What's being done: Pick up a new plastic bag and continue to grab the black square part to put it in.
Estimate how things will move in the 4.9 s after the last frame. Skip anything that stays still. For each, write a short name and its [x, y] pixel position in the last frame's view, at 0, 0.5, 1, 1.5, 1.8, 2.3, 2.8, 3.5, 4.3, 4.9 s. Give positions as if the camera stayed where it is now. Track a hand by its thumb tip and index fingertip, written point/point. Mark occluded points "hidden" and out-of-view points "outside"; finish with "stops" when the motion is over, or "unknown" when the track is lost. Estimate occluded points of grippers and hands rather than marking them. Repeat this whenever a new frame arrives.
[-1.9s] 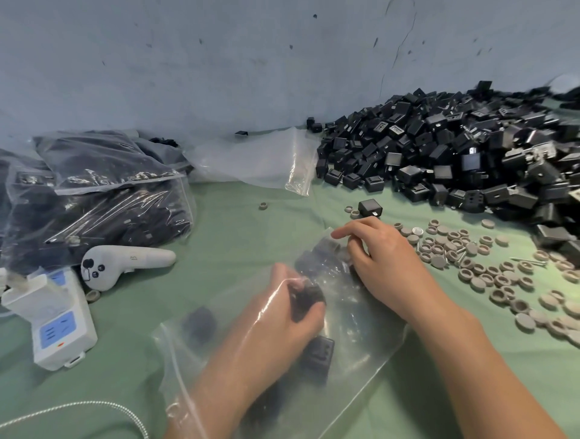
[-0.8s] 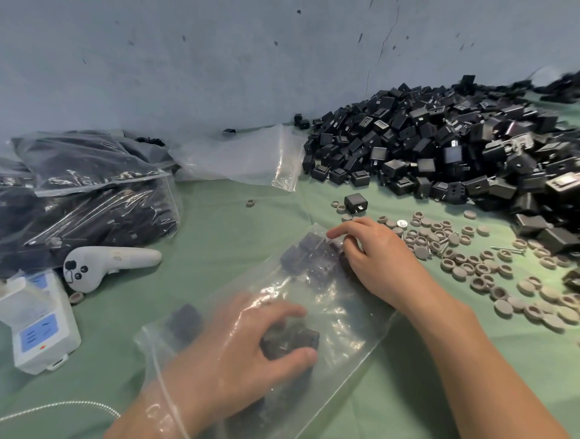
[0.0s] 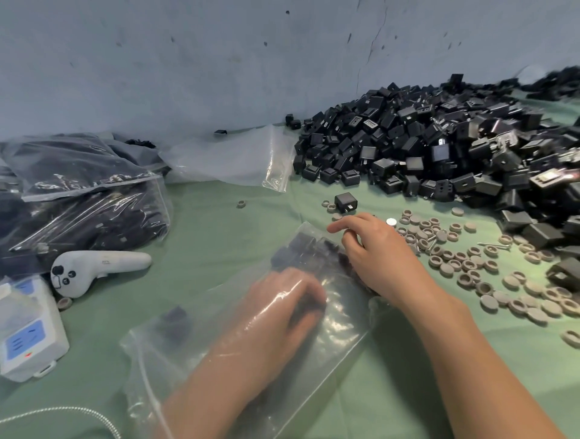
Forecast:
clear zip bag with black parts: [256, 335] [251, 330] [265, 314] [268, 309] [264, 318] [265, 319] [270, 316] [270, 320] stops
left hand: [317, 311]/[323, 301] [327, 322]/[323, 312] [315, 280]/[330, 262] [294, 320]/[299, 298] [310, 292]/[309, 318] [349, 310]/[330, 311] [316, 320]/[311, 317] [344, 338]/[364, 315] [358, 334]/[366, 320] [373, 298]/[346, 311]
right hand: [347, 231]/[327, 230] [362, 226]/[342, 225] [384, 253]/[373, 231] [392, 248]/[379, 238] [389, 250]/[378, 247] [393, 263]/[376, 254] [393, 256]/[376, 253] [392, 255]/[380, 249] [398, 258]/[381, 251] [395, 261]/[377, 255]

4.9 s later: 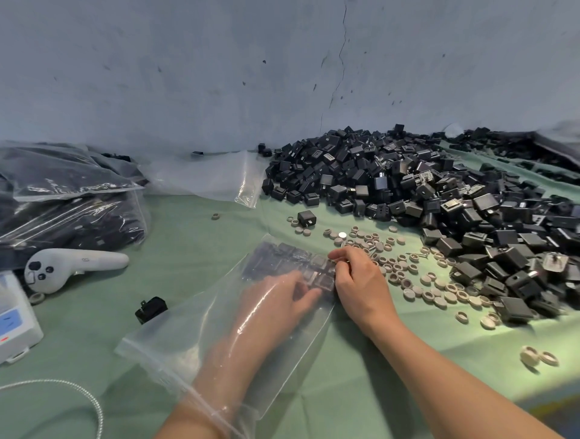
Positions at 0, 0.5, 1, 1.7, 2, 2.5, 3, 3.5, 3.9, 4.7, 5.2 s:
clear zip bag with black parts: [236, 330] [233, 326] [245, 302] [243, 306] [282, 300] [282, 300] [282, 300] [282, 300] [282, 300] [274, 286] [279, 283]
black square part: [152, 310] [152, 310] [152, 310] [126, 306] [244, 189] hidden hidden hidden hidden hidden hidden
handful of black square parts: hidden hidden hidden hidden hidden [343, 201] [354, 204] [356, 189] [299, 194] [114, 351] [161, 313]
left hand: [323, 288]/[302, 300] [247, 282]/[252, 280] [247, 286]/[262, 275] [137, 319]/[139, 294] [264, 189]/[260, 175] [356, 211]/[347, 180] [370, 214]/[357, 186] [372, 193]/[356, 188] [308, 164]/[319, 179] [110, 303]/[164, 323] [169, 274]/[201, 288]
right hand: [342, 261]/[328, 257] [330, 260]/[320, 256] [332, 257]/[328, 247] [354, 249]/[346, 237] [357, 223]/[349, 215] [375, 207]/[363, 201] [382, 206]/[371, 197] [401, 207]/[392, 198] [393, 209]/[381, 200] [173, 313]/[186, 301] [169, 299]/[179, 300]

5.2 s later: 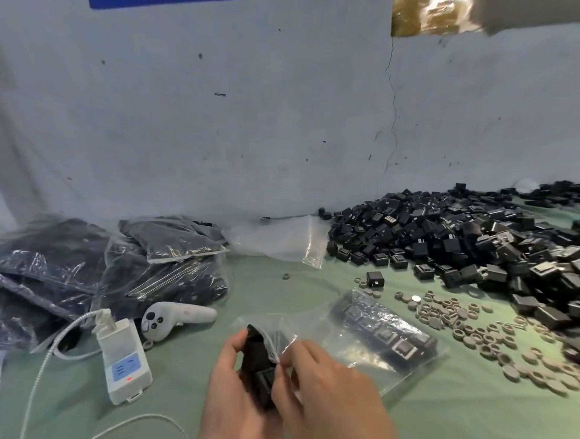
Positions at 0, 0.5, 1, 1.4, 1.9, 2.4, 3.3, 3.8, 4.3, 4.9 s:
clear zip bag with black parts: [349, 348] [338, 366] [320, 377] [315, 383] [312, 410] [321, 408] [319, 412] [317, 412] stops
handful of black square parts: [259, 367] [288, 373] [324, 377] [326, 354] [333, 370] [332, 378] [330, 379] hidden hidden hidden
left hand: [265, 330]/[293, 344] [289, 390]/[293, 372] [304, 329]/[303, 302] [319, 323]/[314, 298] [327, 333]/[320, 332] [332, 344]/[333, 326] [335, 345]/[336, 329] [320, 357]/[333, 347] [310, 341]/[322, 350] [336, 347]/[348, 331]
right hand: [273, 352]/[276, 354] [288, 346]/[282, 357] [370, 308]/[356, 299] [348, 292]/[335, 289] [340, 297]/[328, 295] [339, 305]/[326, 301] stops

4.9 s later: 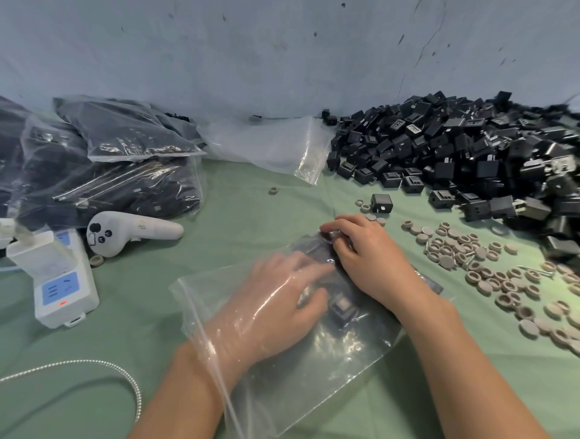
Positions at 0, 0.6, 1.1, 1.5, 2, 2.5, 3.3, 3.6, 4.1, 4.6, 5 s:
clear zip bag with black parts: [295, 326] [292, 324] [290, 323] [288, 322] [284, 307] [283, 301] [277, 304] [275, 305] [275, 301] [286, 296] [287, 295]
left hand: [324, 286]/[342, 267] [311, 317]/[351, 312] [340, 310]/[351, 284] [342, 289]/[339, 271] [304, 311]/[309, 276] [321, 328]/[339, 295] [357, 319]/[337, 328] [358, 307]/[325, 335] [373, 327]/[333, 324] [358, 345]/[342, 336] [329, 337]/[339, 325]
right hand: [337, 234]/[319, 228] [339, 234]/[320, 229] [339, 233]/[319, 227] [338, 233]/[320, 228] [364, 221]/[344, 213] [393, 248]/[374, 241] [395, 248]/[374, 241] [388, 250]/[369, 241] [403, 247]/[385, 235] [426, 246]/[409, 239] [422, 244]/[408, 240]

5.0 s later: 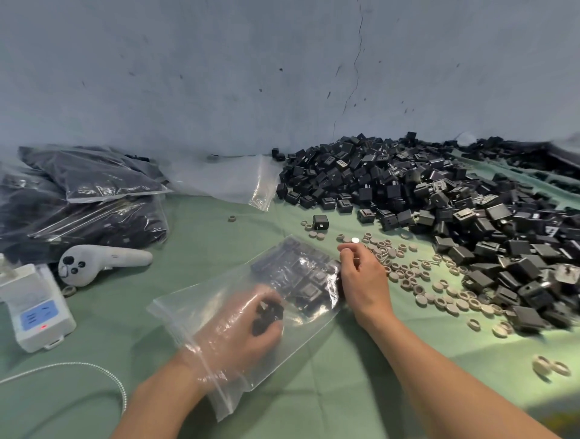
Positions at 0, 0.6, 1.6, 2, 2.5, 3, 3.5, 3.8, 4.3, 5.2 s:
clear zip bag with black parts: [252, 315] [260, 314] [263, 323] [264, 317] [266, 311] [279, 313] stops
left hand: [279, 322]/[285, 310] [266, 325]/[281, 321] [305, 320]/[309, 313] [324, 304]/[287, 322] [251, 310]/[250, 318] [235, 226]/[240, 226] [335, 217]/[315, 186] [349, 205]/[332, 190] [344, 205]/[335, 185] [345, 206]/[342, 196]
right hand: [345, 247]/[336, 246] [340, 247]/[334, 246] [338, 249]/[332, 252] [338, 247]/[332, 252] [341, 246]/[334, 253] [376, 244]/[365, 241] [386, 215]/[377, 206] [384, 215]/[376, 207] [385, 215]/[378, 206] [396, 212]/[388, 201]

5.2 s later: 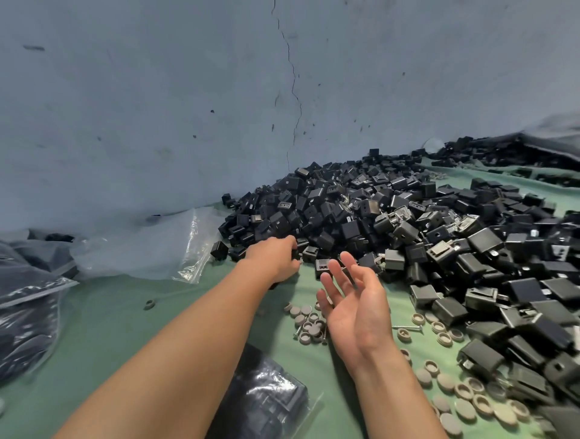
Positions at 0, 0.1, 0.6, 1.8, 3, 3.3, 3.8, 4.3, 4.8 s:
clear zip bag with black parts: [258, 400] [258, 400] [258, 400] [258, 400] [265, 354] [264, 353] [259, 358] [260, 369] [233, 397]
handful of black square parts: [292, 253] [292, 260] [291, 262] outside outside outside outside outside outside
left hand: [295, 258]/[293, 244] [296, 262]/[296, 247] [293, 264]/[287, 251] outside outside outside outside outside outside
right hand: [348, 266]/[335, 251] [347, 270]/[335, 255] [351, 271]/[338, 257] outside outside outside outside outside [165, 436]/[162, 417]

